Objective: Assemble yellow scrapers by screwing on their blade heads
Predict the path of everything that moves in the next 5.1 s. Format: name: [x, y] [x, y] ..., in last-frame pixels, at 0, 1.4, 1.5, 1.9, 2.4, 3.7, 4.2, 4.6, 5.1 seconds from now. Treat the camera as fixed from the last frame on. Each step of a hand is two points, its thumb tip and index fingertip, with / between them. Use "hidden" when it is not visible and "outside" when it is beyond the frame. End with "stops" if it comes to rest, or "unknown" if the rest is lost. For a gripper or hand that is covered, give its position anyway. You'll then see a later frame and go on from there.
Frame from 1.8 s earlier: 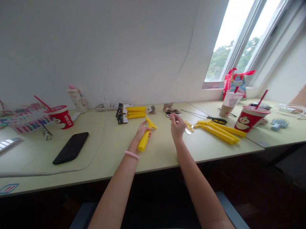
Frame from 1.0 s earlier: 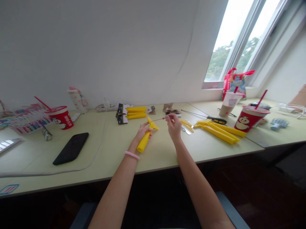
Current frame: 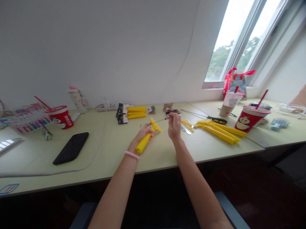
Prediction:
yellow scraper: [146, 138] [146, 137] [146, 137] [147, 137] [143, 129] [145, 123] [148, 124] [148, 123] [160, 131]
small thin screwdriver: [166, 118] [166, 119] [165, 120] [169, 116] [161, 120] stops
black and white cardboard sleeve: hidden hidden hidden hidden hidden [164, 126] [165, 127] [159, 127] [155, 126]
left hand: [154, 131]/[154, 123] [154, 131]/[152, 122] [154, 131]/[152, 122] [153, 130]/[151, 122] [145, 123]/[140, 117] [139, 118]/[139, 117] [142, 119]/[142, 119] [145, 119]/[144, 119] [154, 123]/[153, 123]
right hand: [171, 118]/[168, 116] [171, 119]/[168, 117] [171, 120]/[167, 118] [174, 118]/[170, 115] [163, 125]/[162, 123] [171, 120]/[169, 119] [171, 122]/[171, 124] [166, 123]/[164, 123] [162, 121]/[163, 122]

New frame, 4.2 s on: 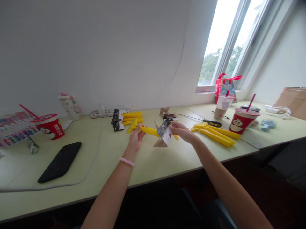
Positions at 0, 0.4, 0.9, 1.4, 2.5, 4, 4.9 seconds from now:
yellow scraper: [145, 130] [145, 129] [158, 137] [178, 143] [134, 122] [129, 124] [129, 125]
black and white cardboard sleeve: [163, 133] [157, 134] [153, 133] [160, 131] [121, 127] [115, 128] [115, 129]
yellow scraper: [219, 134] [219, 134] [219, 134] [219, 134] [219, 134] [214, 129] [154, 135]
left hand: [139, 125]/[139, 125] [142, 125]/[141, 125] [151, 129]/[150, 129] [153, 129]/[158, 126] [119, 128]/[122, 124] [126, 130]/[126, 129] [144, 123]/[152, 123]
right hand: [169, 128]/[169, 130] [163, 129]/[162, 129] [160, 127]/[161, 128] [165, 124]/[165, 124] [174, 128]/[170, 124] [217, 130]/[217, 131] [159, 133]/[158, 135]

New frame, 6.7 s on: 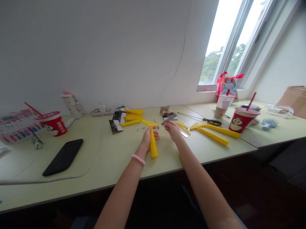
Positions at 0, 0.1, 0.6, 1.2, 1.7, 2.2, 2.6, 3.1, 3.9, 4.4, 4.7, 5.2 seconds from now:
yellow scraper: [153, 139] [153, 139] [153, 140] [153, 140] [153, 140] [153, 141] [153, 141] [153, 141] [153, 141] [153, 143] [154, 146] [153, 148]
flat metal blade: [168, 120] [167, 122] [167, 122] [163, 122] [165, 122] [164, 120] [166, 119] [162, 118] [159, 121] [170, 119] [163, 125] [159, 127]
left hand: [152, 126]/[157, 128] [152, 126]/[157, 128] [155, 127]/[159, 128] [155, 127]/[159, 129] [154, 127]/[159, 129] [155, 127]/[159, 130] [155, 127]/[159, 130] [156, 128]/[160, 130] [156, 128]/[159, 130] [159, 130]/[161, 134] [163, 135]/[164, 134] [161, 130]/[162, 133]
right hand: [164, 123]/[166, 123] [164, 124]/[166, 124] [168, 119]/[168, 121] [166, 121]/[171, 121] [167, 121]/[171, 122] [169, 120]/[174, 121] [170, 119]/[169, 121] [164, 123]/[165, 121] [163, 125]/[164, 118] [171, 119]/[169, 118] [163, 123]/[162, 124] [159, 126]/[158, 128]

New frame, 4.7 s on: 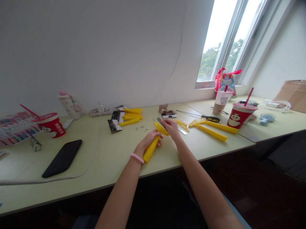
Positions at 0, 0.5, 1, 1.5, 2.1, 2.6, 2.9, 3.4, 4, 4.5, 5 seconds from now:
yellow scraper: [153, 144] [152, 147] [152, 150] stops
flat metal blade: [162, 123] [158, 125] [153, 127] [149, 126] [150, 126] [148, 126] [148, 126] [151, 126] [150, 125] stops
yellow plastic clamp plate: hidden hidden hidden hidden hidden [170, 127] [169, 127] [169, 117] [155, 125] stops
left hand: [162, 133]/[163, 132] [159, 128]/[161, 131] [152, 127]/[152, 131] [144, 125]/[145, 130] [152, 126]/[152, 128] [149, 125]/[148, 127] [149, 125]/[148, 127] [151, 126]/[150, 127] [154, 127]/[153, 128] stops
right hand: [162, 121]/[161, 122] [158, 124]/[157, 127] [155, 127]/[155, 129] [156, 127]/[156, 130] [157, 127]/[157, 130] [170, 128]/[170, 127] [171, 127]/[170, 129] [168, 119]/[168, 121] [158, 126]/[155, 128] stops

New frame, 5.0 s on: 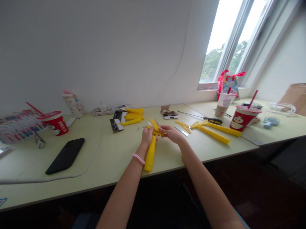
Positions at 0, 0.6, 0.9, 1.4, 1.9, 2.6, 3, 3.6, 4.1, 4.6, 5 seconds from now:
yellow plastic clamp plate: [155, 126] [154, 128] [153, 129] [152, 129] [154, 130] [164, 137] [164, 137] [164, 137] [163, 136] [160, 133] [158, 133]
left hand: [155, 127]/[155, 128] [149, 125]/[152, 129] [148, 125]/[151, 128] [147, 123]/[151, 127] [151, 123]/[152, 128] [164, 134]/[165, 132] [164, 133]/[165, 132] [164, 133]/[165, 132] [163, 133]/[164, 132] [160, 130]/[159, 130] [159, 129]/[158, 129]

